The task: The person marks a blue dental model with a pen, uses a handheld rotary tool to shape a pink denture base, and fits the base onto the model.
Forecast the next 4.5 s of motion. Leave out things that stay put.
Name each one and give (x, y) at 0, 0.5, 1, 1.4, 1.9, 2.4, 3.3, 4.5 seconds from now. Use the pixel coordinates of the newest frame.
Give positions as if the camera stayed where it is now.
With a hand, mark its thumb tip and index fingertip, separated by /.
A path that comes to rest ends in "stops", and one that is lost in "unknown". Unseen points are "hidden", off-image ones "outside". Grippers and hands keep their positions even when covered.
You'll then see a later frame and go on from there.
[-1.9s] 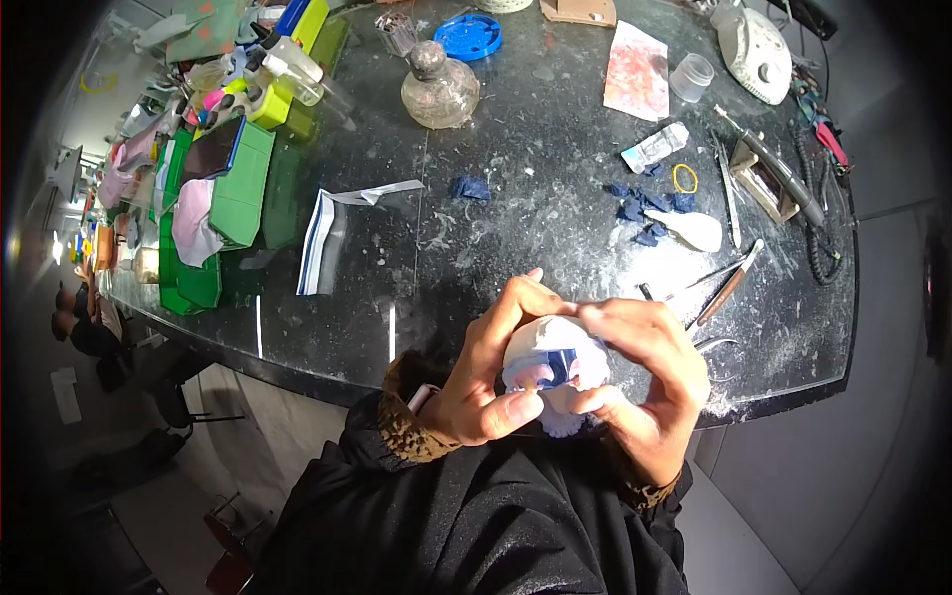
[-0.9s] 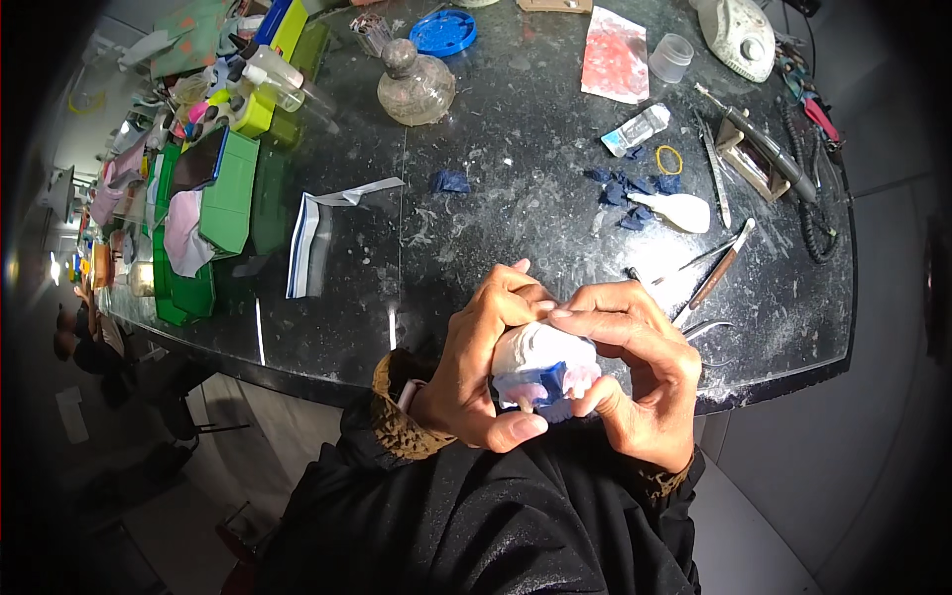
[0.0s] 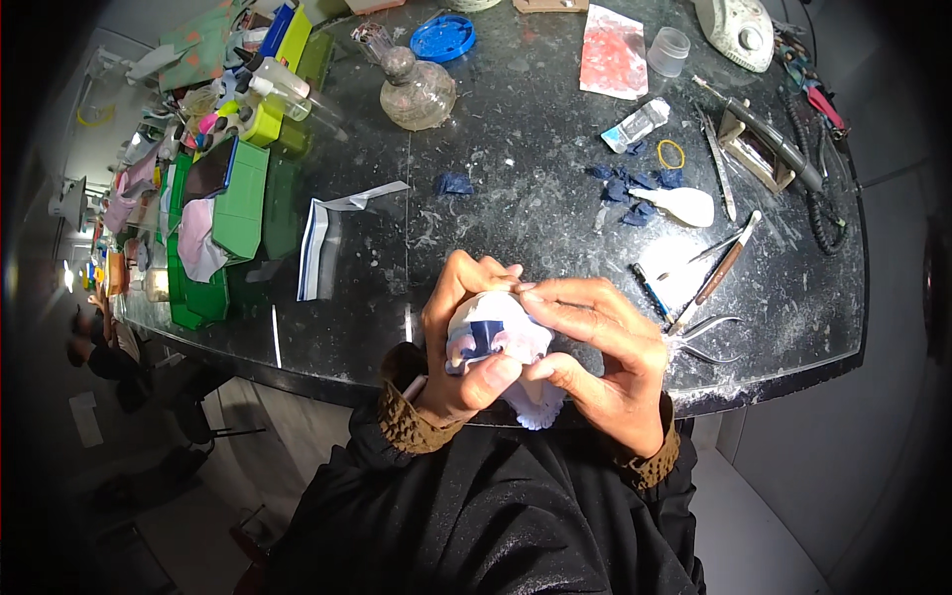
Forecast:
blue and white dental model on articulator: (498, 320) (481, 325) (486, 339) (487, 338) (499, 296) (493, 308) (489, 353) (487, 347)
pink denture base: (503, 345) (484, 353) (490, 373) (494, 371) (490, 306) (492, 321) (501, 386) (502, 377)
short blue pen: (650, 292) (650, 292) (650, 292) (650, 292) (650, 292) (643, 282) (571, 400) (595, 434)
piece of dark blue articulating paper: (482, 336) (461, 338) (467, 364) (473, 364) (463, 286) (469, 311) (472, 382) (472, 375)
left hand: (514, 368)/(500, 295) (475, 371)/(500, 299) (498, 401)/(494, 304) (509, 395)/(492, 297) (466, 307)/(492, 282) (499, 333)/(487, 277) (520, 426)/(479, 308) (532, 403)/(481, 300)
right hand: (522, 374)/(527, 304) (506, 387)/(516, 311) (516, 400)/(512, 326) (517, 395)/(514, 321) (654, 292)/(653, 257) (661, 303)/(670, 290) (532, 422)/(569, 396) (553, 400)/(573, 385)

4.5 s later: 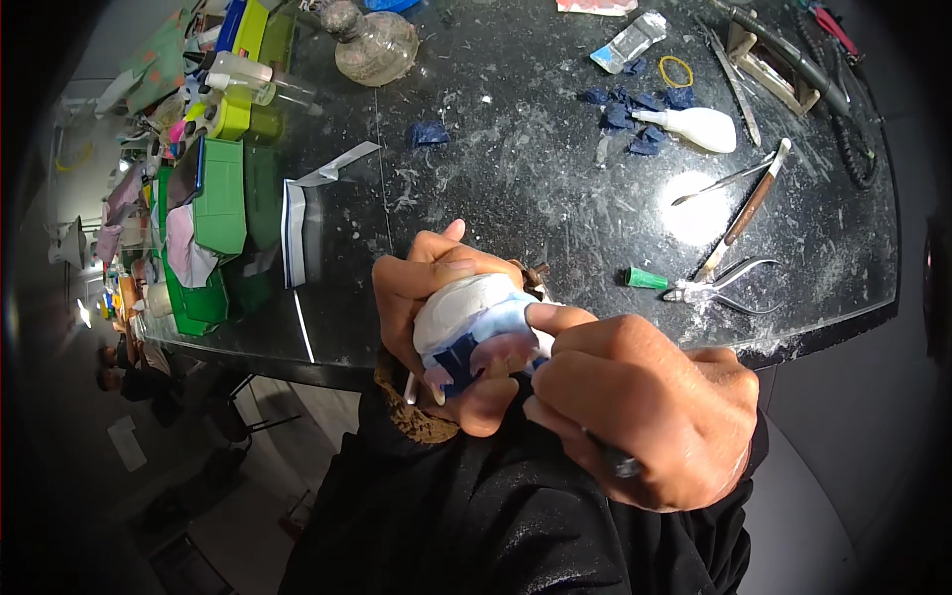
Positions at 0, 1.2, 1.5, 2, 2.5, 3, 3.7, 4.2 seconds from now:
blue and white dental model on articulator: (476, 320) (467, 253) (467, 259) (481, 288) (475, 273) (451, 280) stops
pink denture base: (494, 357) (458, 301) (443, 305) (438, 358) (524, 338) (559, 318) (551, 386) (514, 537)
short blue pen: (602, 443) (665, 183) stops
piece of dark blue articulating paper: (457, 358) (450, 264) (461, 270) (489, 301) (588, 276) (596, 262) (580, 259) (569, 257)
left hand: (533, 386)/(460, 265) (470, 298)/(475, 243) (471, 300)/(476, 240) (472, 359)/(484, 258) (395, 284)/(491, 239) (499, 273)/(502, 224) (366, 178)/(347, 199) (544, 520)/(501, 506)
right hand: (552, 389)/(574, 372) (497, 302)/(506, 246) (508, 293)/(513, 256) (520, 321)/(523, 288) (585, 291)/(610, 262) (616, 273)/(626, 253) (618, 314)/(635, 308) (589, 436)/(615, 479)

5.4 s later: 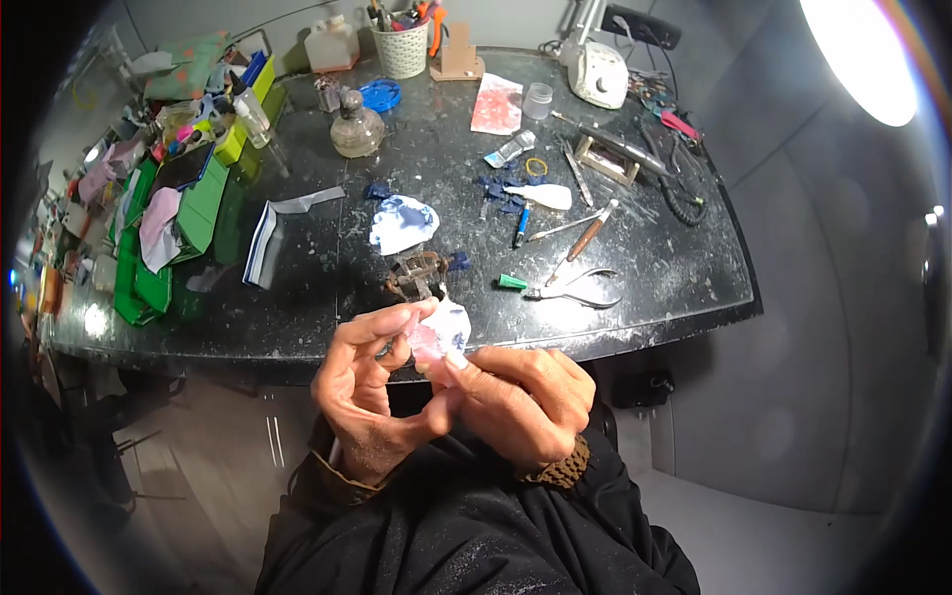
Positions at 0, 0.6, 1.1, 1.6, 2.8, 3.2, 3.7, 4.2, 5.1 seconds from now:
pink denture base: (427, 345) (343, 287) (350, 302) stops
black handheld rotary tool: (631, 152) (624, 146) (677, 119) (667, 423) (633, 387) (636, 389) (607, 348) stops
rotary bit with white polishing head: (556, 115) (607, 90) (650, 71) (762, 367) hidden hidden (629, 131) stops
metal grinding bur: hidden hidden hidden hidden hidden hidden (642, 149) (655, 207) (648, 244)
left hand: (467, 408)/(402, 313) (355, 312)/(326, 269) (377, 324)/(333, 273) (642, 446)/(643, 427) (629, 407)/(590, 409) (636, 404)/(596, 410) (633, 378)/(592, 386) (630, 376)/(590, 384) (627, 380)/(587, 399)
right hand: (462, 385)/(455, 354) (652, 150)/(656, 132) (677, 146)/(684, 133) (678, 415)/(688, 391) (610, 156)/(607, 151) (611, 151)/(610, 145) (642, 151)/(629, 129) (657, 180)/(653, 183) (651, 229)/(651, 232)

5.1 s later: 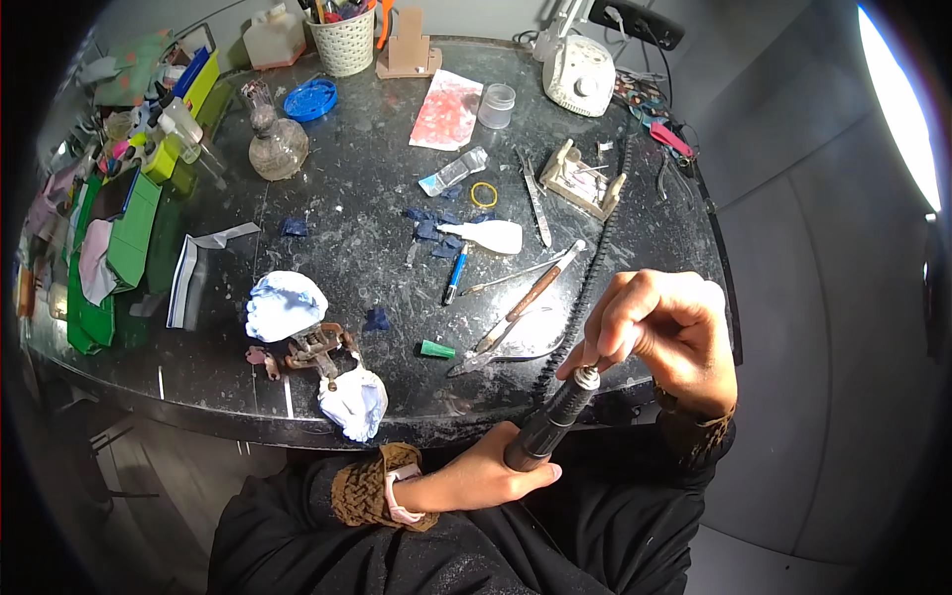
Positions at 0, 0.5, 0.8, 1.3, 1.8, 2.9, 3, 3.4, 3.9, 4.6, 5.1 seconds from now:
pink denture base: (263, 361) (263, 361) (263, 361) (263, 361) hidden (180, 396) (184, 403) (221, 402) (305, 426) (283, 404) (286, 399)
black handheld rotary tool: (552, 421) (548, 410) (569, 428) (540, 420) (615, 264) (634, 102) (637, 82) (474, 267) (412, 363) (408, 370) (422, 366)
metal grinding bur: (598, 357) (604, 336) hidden hidden hidden hidden hidden hidden (360, 437) hidden hidden
left hand: (564, 468)/(514, 486) (555, 464)/(535, 465) (563, 470)/(547, 466) (542, 510)/(521, 503) (286, 417)/(292, 385) (218, 454)/(176, 396) (221, 462)/(174, 408) (261, 406)/(204, 391) (311, 426)/(286, 431) (287, 393)/(293, 426) (285, 386)/(298, 419)
right hand: (606, 337)/(605, 338) (641, 368)/(556, 315) (659, 343)/(614, 344) (633, 344)/(556, 450) (655, 192)/(584, 166) (604, 82)/(631, 89) (619, 71)/(643, 70) (407, 325)/(484, 246) (326, 431)/(419, 371) (332, 429)/(407, 366) (366, 425)/(401, 358)

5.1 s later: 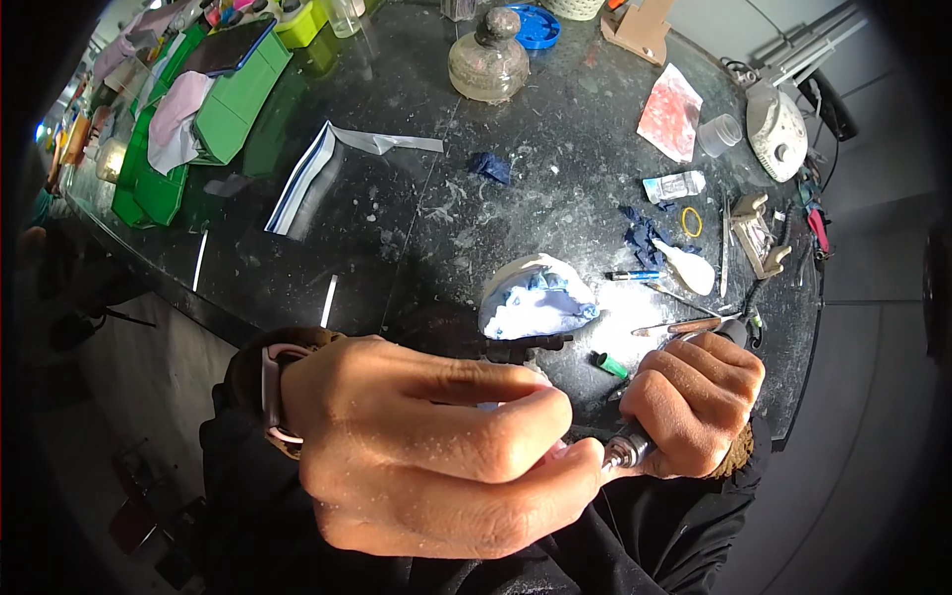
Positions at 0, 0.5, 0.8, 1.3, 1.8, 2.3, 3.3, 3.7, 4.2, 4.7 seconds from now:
black handheld rotary tool: (665, 414) (660, 402) (659, 405) (656, 399) (657, 396) (654, 400) (651, 405) (651, 398) stops
left hand: (529, 413)/(565, 471) (529, 405)/(561, 457) (538, 411)/(563, 459) (534, 410)/(562, 458) (534, 406)/(560, 454) (537, 411)/(558, 458) (536, 408)/(557, 462) (540, 407)/(549, 462) (544, 423)/(561, 461) (541, 427)/(561, 448)
right hand: (569, 450)/(643, 397) (551, 445)/(644, 393) (550, 443)/(640, 391) (551, 446)/(634, 395) (555, 443)/(631, 388) (551, 449)/(627, 393) (549, 454)/(627, 392) (551, 458)/(626, 396) (567, 455)/(632, 396) (564, 456)/(630, 393)

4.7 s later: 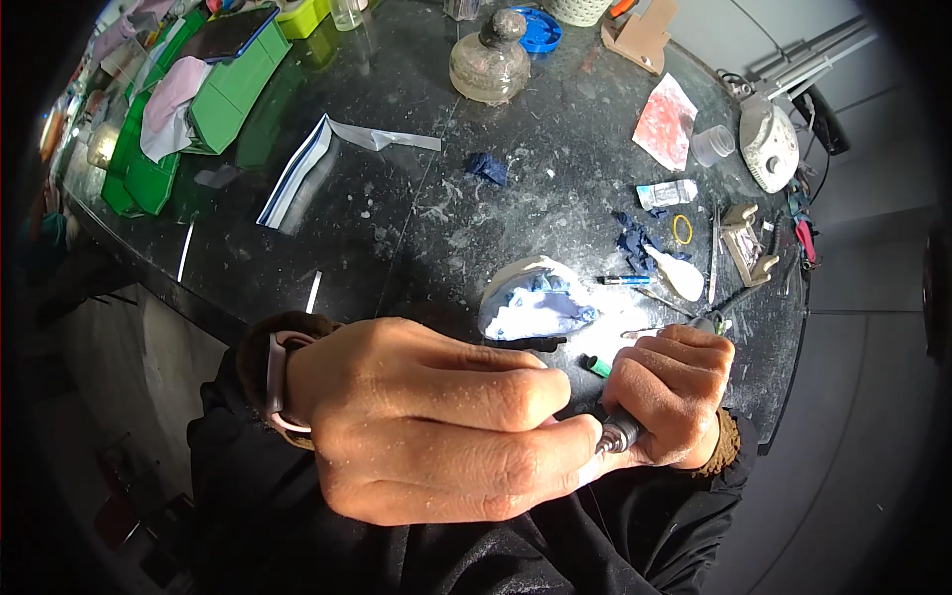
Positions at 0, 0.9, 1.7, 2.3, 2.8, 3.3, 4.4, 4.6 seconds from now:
pink denture base: hidden (598, 379) (598, 376) (596, 397) (598, 404) (597, 366) (630, 391) (634, 381)
black handheld rotary tool: (652, 402) (699, 423) (710, 395) (663, 368) (661, 381) (695, 405) (724, 358) (676, 376)
metal grinding bur: hidden (678, 483) (717, 435) (607, 389) (604, 414) (678, 460) hidden hidden
left hand: (544, 429)/(565, 449) (556, 403)/(581, 380) (573, 406)/(578, 374) (566, 413)/(585, 375) (567, 411)/(589, 384) (568, 384)/(594, 363) (566, 446)/(576, 409) (571, 436)/(588, 397)
right hand: (561, 458)/(626, 397) (612, 417)/(625, 388) (617, 394)/(626, 373) (563, 419)/(642, 363) (558, 425)/(657, 366) (585, 408)/(632, 358) (655, 454)/(668, 344) (569, 460)/(667, 380)

